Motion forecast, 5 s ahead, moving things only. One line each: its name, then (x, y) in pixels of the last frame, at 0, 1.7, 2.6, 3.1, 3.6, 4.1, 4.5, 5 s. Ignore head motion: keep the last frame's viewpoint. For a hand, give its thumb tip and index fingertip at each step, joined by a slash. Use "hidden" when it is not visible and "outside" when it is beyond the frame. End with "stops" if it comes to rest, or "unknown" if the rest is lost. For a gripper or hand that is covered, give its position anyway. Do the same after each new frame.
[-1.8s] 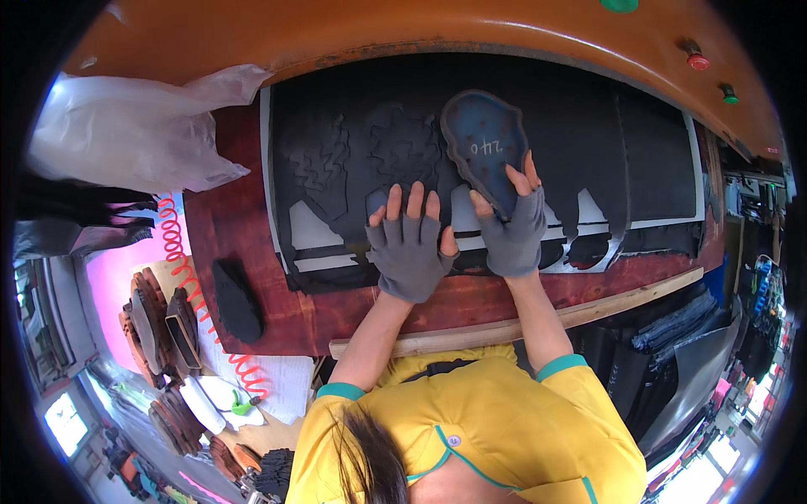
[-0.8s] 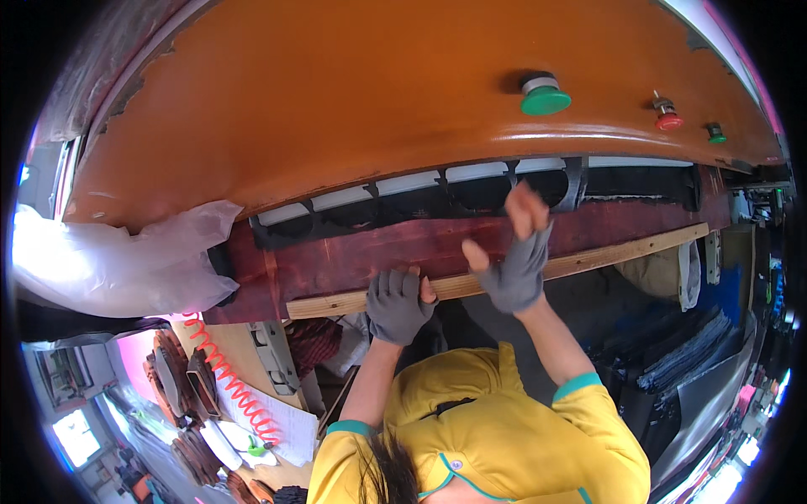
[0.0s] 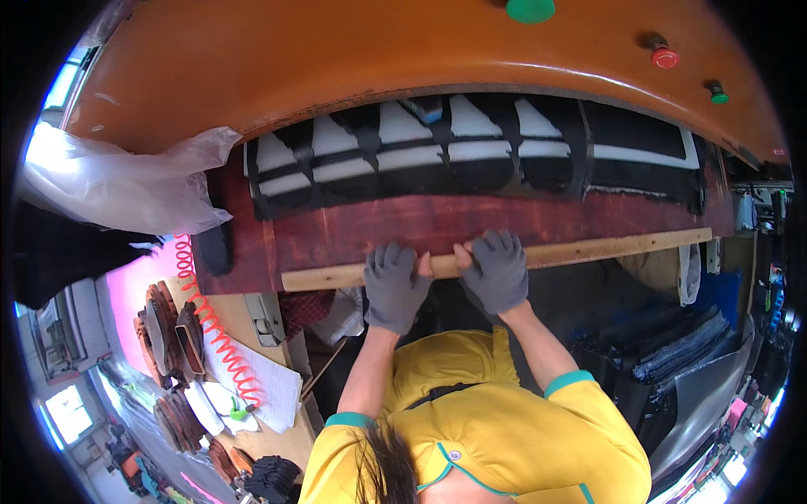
blue metal cutting die marked 240: (425, 108) (498, 151) hidden hidden (486, 119) (515, 174) (560, 186) (559, 167)
red sliding board with wooden handle: (460, 222) (465, 315) (482, 193) (492, 190) (494, 264) (505, 329) stops
left hand: (425, 256)/(412, 261) (444, 229)/(426, 203) (444, 222)/(435, 209) (444, 221)/(434, 226) (450, 247)/(441, 241) (456, 260)/(437, 230) (454, 262)/(436, 234) (454, 241)/(436, 215)
right hand: (461, 251)/(473, 251) (489, 200)/(520, 176) (474, 178)/(514, 129) (482, 217)/(495, 218) (499, 238)/(517, 218) (510, 217)/(521, 136) (552, 222)/(573, 157) (548, 211)/(579, 169)

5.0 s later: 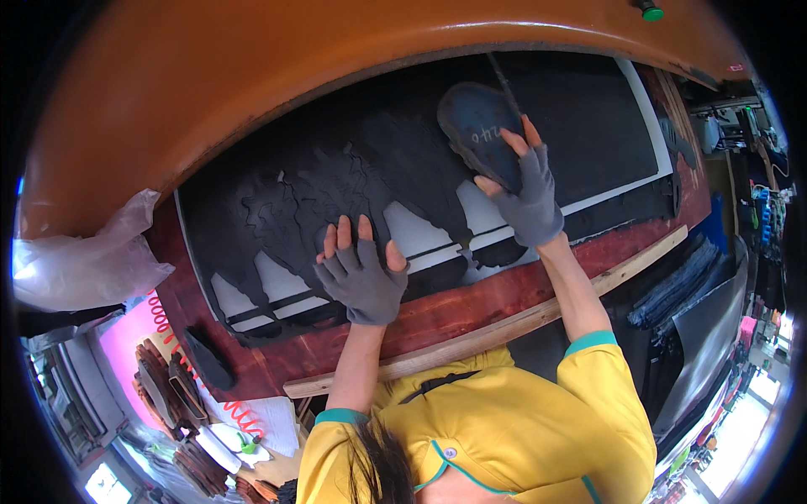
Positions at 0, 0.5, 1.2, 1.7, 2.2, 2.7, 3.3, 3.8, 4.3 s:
blue metal cutting die marked 240: (483, 132) (461, 79) (461, 79) (461, 79) (461, 79) (461, 79) (507, 206) (490, 140) (453, 115)
red sliding board with wooden handle: (460, 309) (460, 237) (452, 176) (418, 190) (428, 253) (441, 325) stops
large black rubber sheet: (359, 164) (359, 164) (359, 164) (359, 164) (359, 164) (356, 195) (387, 288) (396, 299) (341, 258)
left hand: (386, 239)/(362, 217) (383, 158)/(341, 125) (394, 201)/(364, 170) (384, 230)/(374, 230) (424, 300)/(411, 291) (444, 322)/(445, 302) (478, 392)/(460, 384) (460, 380)/(450, 366) (297, 356)/(280, 350)
right hand: (483, 181)/(504, 129) (459, 215)/(485, 178) (440, 195)/(449, 188) (442, 188)/(457, 192) (472, 255)/(486, 259) (492, 216)/(515, 162) (514, 243)/(497, 185) (500, 179)/(482, 111) (417, 173)/(412, 134)

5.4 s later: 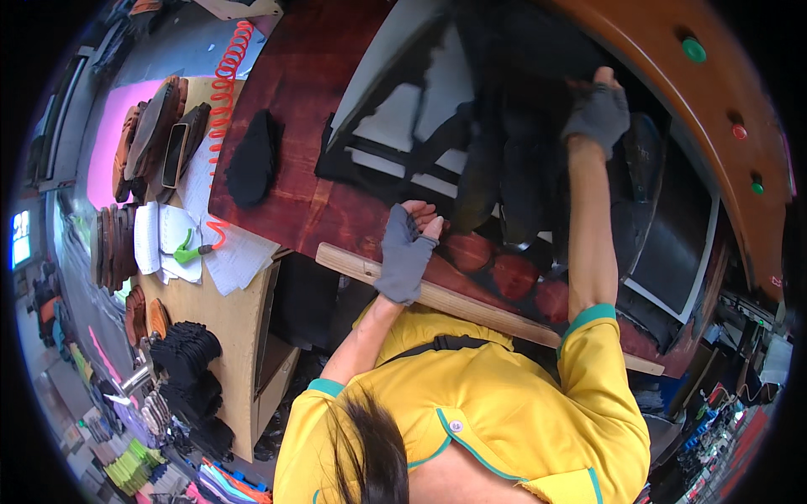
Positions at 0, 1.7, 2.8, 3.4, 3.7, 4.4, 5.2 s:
large black rubber sheet: (504, 157) (500, 144) (519, 128) (534, 125) (539, 134) (556, 138) (598, 141)
bunch of black cut sole pieces: (536, 69) (533, 78) (510, 151) (564, 187) (641, 163) (603, 225) (646, 222)
left hand: (435, 222)/(421, 204) (435, 229)/(419, 206) (487, 236)/(483, 215) (548, 266)/(545, 238) (538, 267)/(535, 239) (582, 293)/(587, 277) (602, 275)/(627, 261)
right hand: (598, 68)/(586, 70) (571, 81)/(579, 79) (507, 199)/(505, 179) (556, 260)/(558, 242) (665, 195)/(667, 184) (592, 288)/(602, 268) (689, 247)/(685, 233)

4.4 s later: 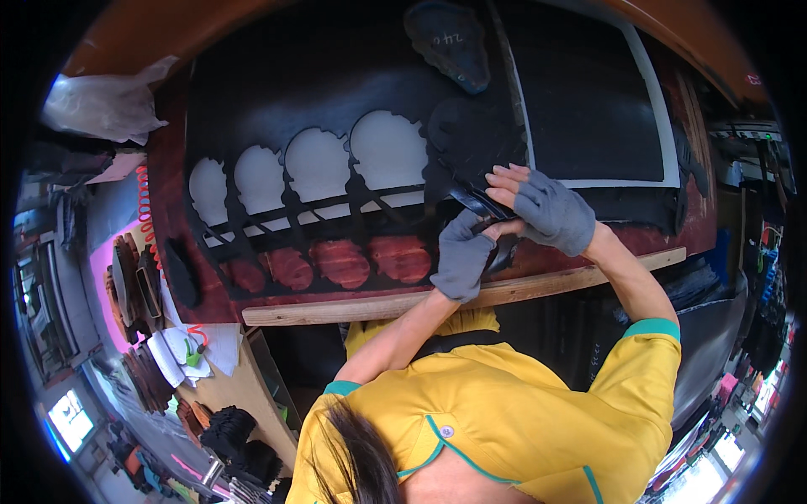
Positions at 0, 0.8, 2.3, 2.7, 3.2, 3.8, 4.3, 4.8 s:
blue metal cutting die marked 240: (449, 44) (449, 44) (449, 44) (449, 44) (449, 44) (449, 44) (433, 40) (217, 147)
large black rubber sheet: (347, 107) (333, 89) (330, 86) (362, 83) (324, 99) (335, 130) (341, 109) (377, 112)
bunch of black cut sole pieces: (469, 145) (495, 106) (195, 259) (176, 266) stops
left hand: (499, 229)/(496, 209) (478, 204)/(462, 177) (190, 276)/(185, 282) (207, 281)/(194, 281) (216, 244)/(205, 241) (212, 275)/(193, 265) (219, 212)/(211, 199) (221, 218)/(207, 204)
right hand: (503, 218)/(492, 192) (579, 93)/(564, 80) (484, 45)/(482, 51) (567, 148)/(586, 153) (532, 166)/(532, 180) (527, 111)/(568, 85) (440, 73)/outside (221, 139)/(195, 176)

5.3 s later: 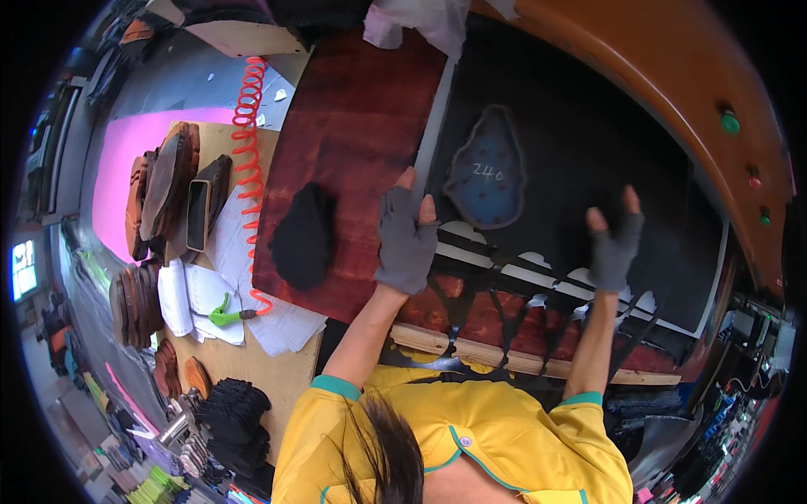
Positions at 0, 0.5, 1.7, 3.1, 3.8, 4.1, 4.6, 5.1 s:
blue metal cutting die marked 240: (488, 170) (488, 170) (489, 120) hidden (513, 103) (486, 134) (570, 199) (555, 190)
red sliding board with wooden handle: (498, 318) (498, 318) (498, 318) (539, 224) (543, 256) (523, 323) stops
large black rubber sheet: (555, 195) (559, 200) (577, 187) stops
left hand: (427, 200)/(415, 175) (443, 202)/(428, 185) (449, 172)/(444, 145) (522, 241)/(516, 237) (514, 253)/(508, 244) (496, 197)/(452, 151) (494, 233)/(444, 185) (501, 225)/(489, 188)
right hand: (592, 213)/(625, 189) (636, 235)/(660, 234) (470, 176)/(521, 119) (551, 258)/(576, 243) (542, 274)/(557, 274) (476, 190)/(525, 135) (545, 249)/(587, 174) (528, 240)/(580, 210)

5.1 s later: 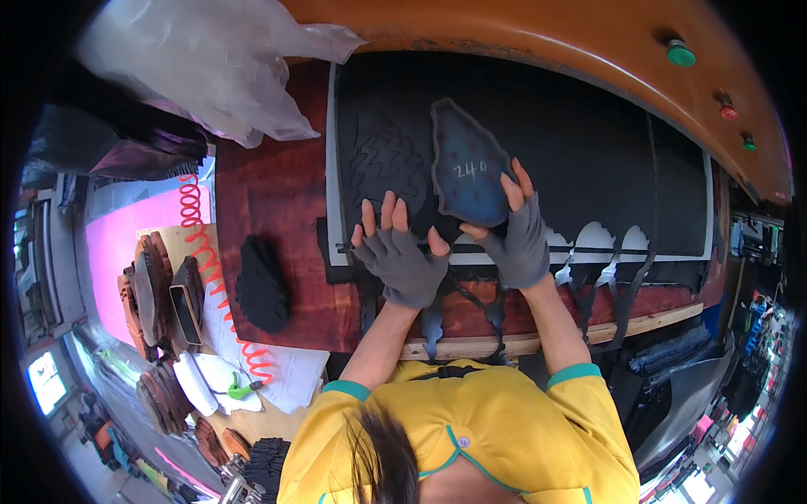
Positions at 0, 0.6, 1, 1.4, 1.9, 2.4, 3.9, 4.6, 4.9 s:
blue metal cutting die marked 240: (469, 166) (488, 97) (488, 97) (488, 97) (488, 97) (501, 148) hidden hidden (523, 95)
red sliding board with wooden handle: (485, 309) (537, 232) (527, 186) (529, 189) (534, 252) (525, 309) (557, 170) (564, 178) (568, 223)
left hand: (428, 227)/(396, 196) (458, 200)/(440, 168) (491, 221)/(479, 211) (492, 218)/(478, 217) (459, 229)/(446, 223) (419, 221)/(401, 191) (509, 196)/(501, 180) (513, 204)/(500, 206) (505, 228)/(494, 225)
right hand: (467, 229)/(503, 176) (566, 74)/(675, 82) (541, 206)/(572, 170) (518, 225)/(530, 223) (509, 242)/(530, 228) (494, 213)/(510, 132) (583, 134)/(659, 103) (539, 208)/(552, 202) (544, 253)/(557, 238)

